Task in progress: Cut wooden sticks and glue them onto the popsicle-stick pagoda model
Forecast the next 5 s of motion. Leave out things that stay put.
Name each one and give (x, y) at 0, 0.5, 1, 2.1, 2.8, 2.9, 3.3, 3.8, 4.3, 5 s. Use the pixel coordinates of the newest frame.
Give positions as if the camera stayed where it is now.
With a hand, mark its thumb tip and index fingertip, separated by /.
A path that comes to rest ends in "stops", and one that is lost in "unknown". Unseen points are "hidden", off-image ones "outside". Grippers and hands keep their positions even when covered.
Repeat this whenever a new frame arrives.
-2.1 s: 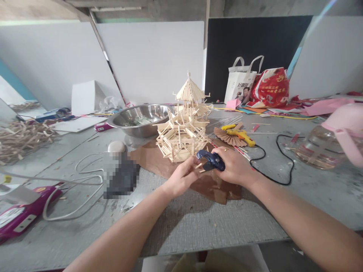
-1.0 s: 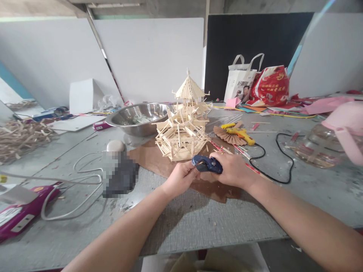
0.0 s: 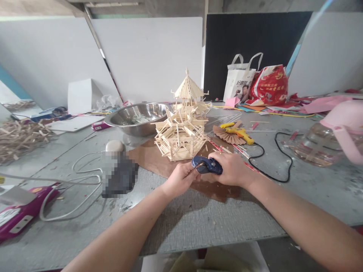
blue cutting pliers: (210, 165) (210, 166) (211, 166) (220, 147) (225, 150) stops
plain wooden sticks: (195, 169) (195, 169) (195, 170) (197, 167) (194, 165) (193, 163) (199, 165) (195, 181) (197, 184) (198, 185)
left hand: (201, 168)/(199, 181) (201, 168)/(200, 181) (201, 170)/(199, 182) (197, 171)/(198, 169) (195, 168)/(196, 171) (195, 168)/(194, 171) (208, 171)/(208, 177) (210, 174)/(211, 182) (209, 173)/(212, 182) (210, 175)/(213, 186)
right hand: (211, 172)/(210, 164) (211, 173)/(211, 164) (213, 172)/(213, 166) (222, 154)/(223, 144) (212, 162)/(208, 156) (210, 163)/(206, 162) (206, 165)/(204, 164) (205, 167)/(202, 167) stops

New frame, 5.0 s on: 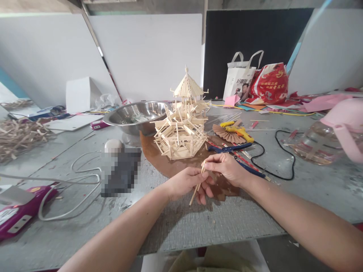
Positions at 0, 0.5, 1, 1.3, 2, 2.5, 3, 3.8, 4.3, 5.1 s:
plain wooden sticks: (197, 184) (197, 173) (196, 168) (197, 168) (197, 168) (198, 160) (194, 157) (199, 160) (202, 164) (204, 164)
left hand: (210, 174)/(212, 185) (204, 164)/(212, 174) (199, 159)/(209, 159) (198, 159)/(208, 159) (197, 159)/(205, 174) (205, 165)/(205, 173) (202, 161)/(204, 166) (207, 167)/(208, 176) (208, 177)/(205, 184) (208, 174)/(207, 180)
right hand: (204, 166)/(202, 169) (208, 156)/(210, 157) (198, 175)/(195, 180) (198, 174)/(198, 181) (211, 161)/(204, 161) (208, 167)/(206, 150) (200, 177)/(202, 147) (204, 168)/(199, 159) (202, 172)/(201, 174) (202, 170)/(204, 172)

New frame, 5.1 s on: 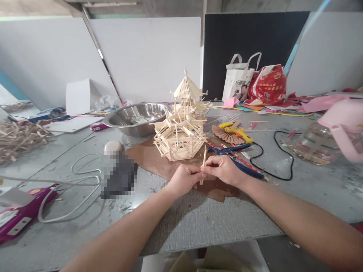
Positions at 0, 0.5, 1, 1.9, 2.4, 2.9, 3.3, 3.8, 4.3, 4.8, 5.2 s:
blue cutting pliers: (228, 153) (228, 153) (225, 156) (233, 149) (222, 148) (215, 156) (214, 160) stops
plain wooden sticks: (204, 165) (203, 164) (196, 161) (195, 160) (195, 159) (199, 161) (201, 160) (201, 162) stops
left hand: (207, 174)/(206, 181) (207, 171)/(208, 179) (200, 166)/(200, 172) (199, 164)/(199, 172) (198, 164)/(200, 173) (202, 168)/(202, 177) stops
right hand: (202, 170)/(203, 173) (204, 164)/(204, 167) (226, 165)/(222, 147) (241, 157)/(236, 147) (226, 155)/(218, 143) (224, 162)/(212, 149) (220, 167)/(210, 155) (222, 165)/(210, 155) (220, 166)/(212, 156) (216, 166)/(213, 159) (215, 165)/(215, 162)

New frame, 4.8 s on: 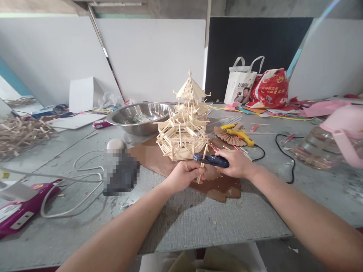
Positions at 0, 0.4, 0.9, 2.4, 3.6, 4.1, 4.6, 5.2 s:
plain wooden sticks: (202, 164) (202, 163) (201, 163) (197, 153) (204, 156) (205, 158) (206, 157) (204, 155)
left hand: (207, 171)/(205, 180) (206, 170)/(205, 178) (205, 168)/(205, 174) (198, 159)/(197, 167) (198, 164)/(194, 173) (198, 166)/(196, 172) (204, 164)/(199, 174) (202, 163)/(196, 173)
right hand: (218, 167)/(215, 160) (217, 166)/(217, 162) (216, 166)/(218, 164) (214, 166)/(215, 163) (214, 170)/(206, 156) (214, 170)/(205, 156) (214, 168)/(207, 153) (215, 168)/(208, 153)

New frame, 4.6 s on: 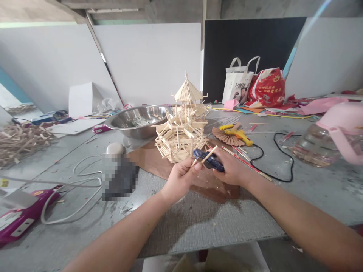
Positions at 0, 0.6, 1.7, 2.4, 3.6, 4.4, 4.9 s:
left hand: (202, 166)/(198, 176) (200, 164)/(195, 175) (196, 164)/(193, 170) (198, 163)/(190, 176) (198, 162)/(193, 177) (197, 163)/(193, 171) (197, 162)/(190, 172)

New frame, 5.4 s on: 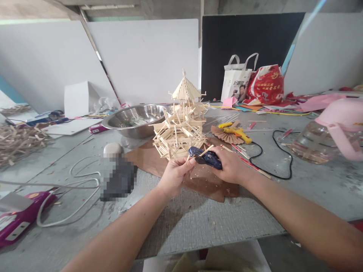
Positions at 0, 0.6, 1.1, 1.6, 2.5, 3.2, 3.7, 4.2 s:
blue cutting pliers: (209, 158) (210, 158) (222, 178) (222, 179) (228, 147) (225, 151) stops
plain wooden sticks: (199, 156) (194, 155) (195, 163) (195, 164) (194, 164) (194, 164) (190, 160) (189, 158)
left hand: (195, 161)/(187, 171) (194, 158)/(195, 165) (200, 167)/(196, 175) (200, 170)/(198, 175) (200, 165)/(198, 170) (202, 165)/(198, 171) (200, 163)/(195, 170) (195, 159)/(198, 165)
right hand: (211, 167)/(207, 154) (208, 166)/(214, 163) (210, 161)/(223, 182) (208, 161)/(222, 179) (225, 149)/(236, 153) (226, 153)/(227, 143) (226, 151)/(231, 155) (228, 159)/(232, 163)

